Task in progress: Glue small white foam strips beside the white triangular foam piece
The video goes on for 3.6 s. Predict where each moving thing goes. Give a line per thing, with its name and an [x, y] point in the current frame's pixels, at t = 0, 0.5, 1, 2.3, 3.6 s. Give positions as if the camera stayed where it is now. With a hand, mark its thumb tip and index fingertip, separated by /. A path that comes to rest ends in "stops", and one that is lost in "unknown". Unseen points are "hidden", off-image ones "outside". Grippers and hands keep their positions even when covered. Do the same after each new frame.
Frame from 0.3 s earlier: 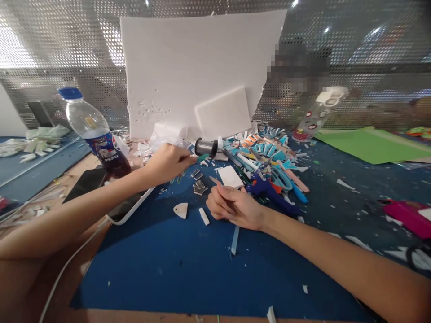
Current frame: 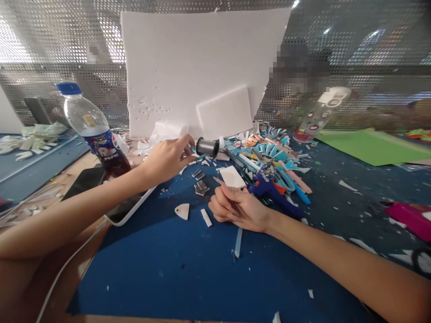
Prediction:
left hand: [193, 154]/[191, 147] [194, 171]/[190, 171] [188, 199]/[198, 176] [203, 189]/[197, 196] [207, 171]/[196, 180]
right hand: [219, 181]/[233, 208] [217, 184]/[230, 208] [213, 190]/[229, 212] [211, 191]/[223, 212] [211, 185]/[222, 207]

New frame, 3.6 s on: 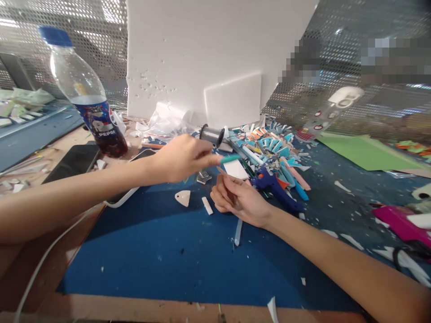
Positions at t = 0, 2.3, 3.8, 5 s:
small white foam strip: [207, 205] [207, 205] [207, 206] [216, 201]
white triangular foam piece: [183, 197] [183, 197] [183, 197] [184, 186]
left hand: [215, 158]/[202, 167] [192, 230]/[182, 239] [185, 192]/[186, 174] [184, 190]/[183, 172]
right hand: [219, 174]/[228, 197] [218, 197]/[232, 202] [219, 213]/[216, 195] [226, 208]/[219, 188]

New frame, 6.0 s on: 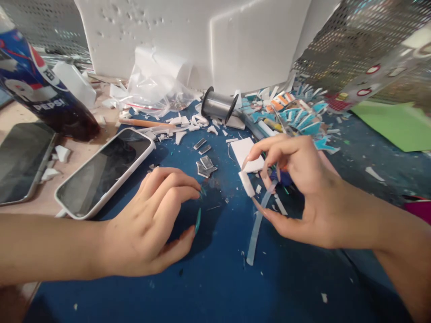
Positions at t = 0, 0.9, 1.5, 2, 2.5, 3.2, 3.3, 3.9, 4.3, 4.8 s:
small white foam strip: [246, 184] [273, 140] [252, 151] [255, 149] [252, 143] [243, 151] [244, 153] [241, 156] [237, 160] [236, 165]
left hand: [186, 218]/[199, 203] outside unknown
right hand: [261, 203]/[265, 170] [272, 158]/[296, 108] [257, 162]/[272, 126] [267, 174]/[288, 125] [256, 163]/[277, 121] [251, 171]/[267, 132] [252, 171]/[268, 132] [250, 173]/[263, 135] [247, 175]/[255, 142] [247, 180]/[252, 145]

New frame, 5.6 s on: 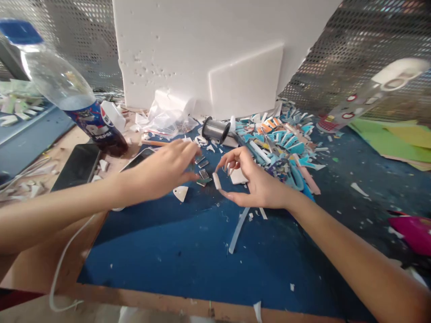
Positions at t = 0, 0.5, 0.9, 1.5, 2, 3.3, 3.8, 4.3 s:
small white foam strip: [217, 181] [196, 201] [193, 198] [191, 196] hidden [192, 196] stops
white triangular foam piece: [181, 193] [180, 192] [168, 164] [170, 166] [178, 183] [180, 194] stops
left hand: [195, 175]/[197, 162] [183, 195]/[188, 181] [171, 166]/[179, 154] [173, 167]/[179, 158] [186, 194]/[188, 173] [187, 198]/[182, 182] stops
right hand: [226, 194]/[229, 167] [205, 212]/[208, 191] [200, 210]/[203, 188] [200, 209]/[197, 185] [203, 188]/[200, 186] [202, 192]/[214, 201] stops

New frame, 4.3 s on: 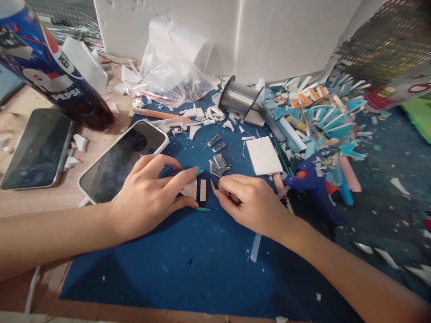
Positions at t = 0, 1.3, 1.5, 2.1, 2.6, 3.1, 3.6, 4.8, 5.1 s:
left hand: [199, 194]/[197, 175] [192, 198]/[198, 168] [195, 201]/[196, 173] [230, 218]/[215, 187] [260, 237]/[235, 235] [236, 147]/[225, 164] [241, 179]/[233, 172] [233, 188]/[231, 206] [232, 181]/[221, 203]
right hand: [219, 187]/[232, 203] [222, 183]/[233, 196] [230, 179]/[237, 187] [255, 191]/[245, 201] [264, 243]/[225, 235] [265, 175]/[249, 202] [267, 191]/[257, 212] [264, 207]/[268, 243] [264, 205]/[267, 240]

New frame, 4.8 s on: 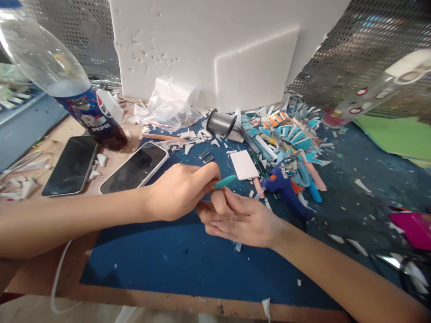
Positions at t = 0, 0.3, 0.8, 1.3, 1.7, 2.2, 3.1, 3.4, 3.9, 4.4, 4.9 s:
left hand: [210, 179]/[209, 190] [210, 176]/[203, 189] [201, 150]/[204, 148] [215, 176]/[210, 190] [193, 159]/[185, 170] [186, 203]/[181, 173] [182, 200]/[183, 179] [180, 203]/[183, 180] [180, 201]/[185, 180] [178, 195]/[183, 179] [209, 158]/[210, 147]
right hand: [223, 184]/[236, 216] [224, 184]/[236, 215] [226, 179]/[240, 212] [221, 184]/[238, 217] [222, 195]/[233, 202] [205, 204]/[204, 179] [207, 202]/[204, 180] [206, 203]/[203, 180] [207, 203]/[203, 180] [220, 185]/[221, 169] [226, 182]/[218, 181]

